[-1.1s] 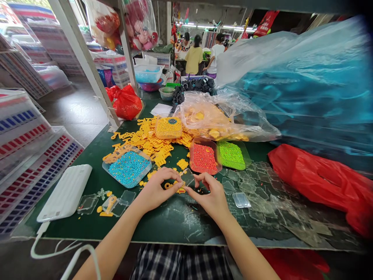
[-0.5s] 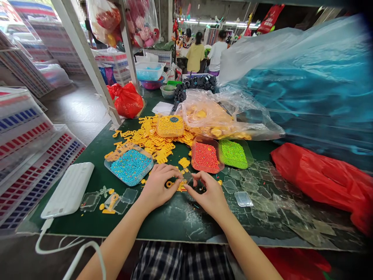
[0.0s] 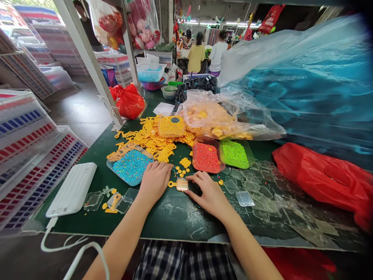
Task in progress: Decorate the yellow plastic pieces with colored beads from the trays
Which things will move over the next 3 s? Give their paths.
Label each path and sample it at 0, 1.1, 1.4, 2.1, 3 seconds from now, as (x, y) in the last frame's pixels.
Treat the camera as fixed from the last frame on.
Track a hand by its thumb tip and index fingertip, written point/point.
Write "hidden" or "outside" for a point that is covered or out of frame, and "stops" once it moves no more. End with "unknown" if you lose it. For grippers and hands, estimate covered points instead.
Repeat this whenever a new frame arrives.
yellow plastic frame with ring: (180, 185) (180, 186) (179, 186) (224, 99) hidden
clear square plastic cover: (182, 184) (183, 186) (183, 184) (227, 100) hidden
left hand: (171, 168)/(173, 167) (181, 191)/(181, 182) (181, 192)/(181, 182) (174, 174)/(177, 170) (188, 165)/(183, 155)
right hand: (186, 190)/(184, 180) (185, 190)/(185, 181) (183, 188)/(184, 183) (218, 98)/(219, 99) (196, 164)/(189, 161)

